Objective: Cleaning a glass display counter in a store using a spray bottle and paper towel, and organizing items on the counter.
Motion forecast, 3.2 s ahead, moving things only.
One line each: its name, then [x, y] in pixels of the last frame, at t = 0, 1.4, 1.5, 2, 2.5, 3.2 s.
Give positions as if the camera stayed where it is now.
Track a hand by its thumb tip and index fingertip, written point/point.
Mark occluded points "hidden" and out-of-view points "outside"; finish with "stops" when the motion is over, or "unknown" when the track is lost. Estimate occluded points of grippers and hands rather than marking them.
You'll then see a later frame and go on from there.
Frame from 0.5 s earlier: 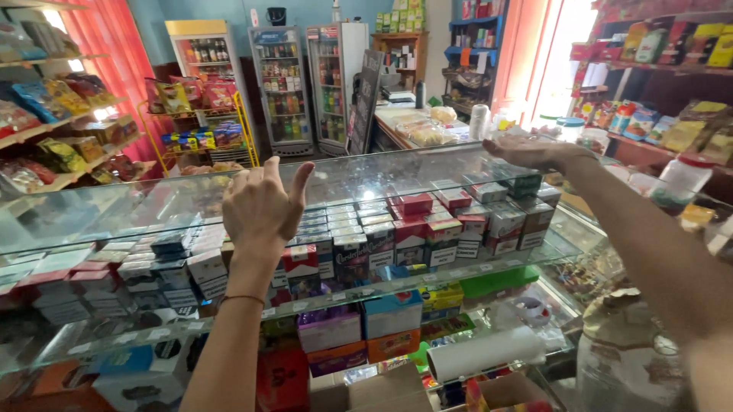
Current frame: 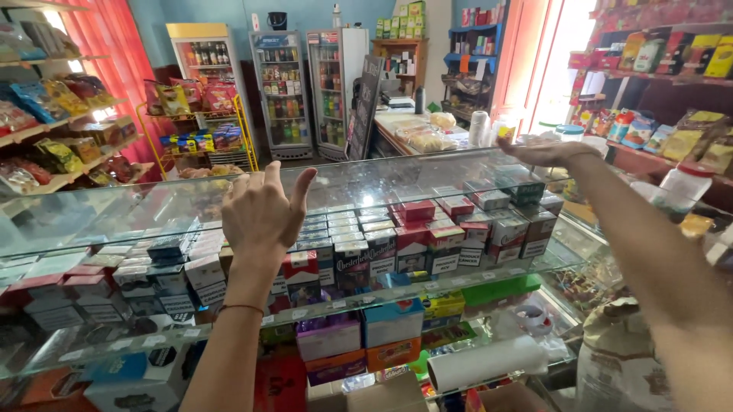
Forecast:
white paper towel sheet: [534, 138] [508, 146] [490, 146] [495, 145] [482, 153] [464, 156]
right hand: [487, 141]/[503, 150] [463, 149]/[478, 152] [451, 152]/[465, 152] [470, 155]/[470, 150] [473, 173]/[460, 160] [458, 178]/[448, 162]

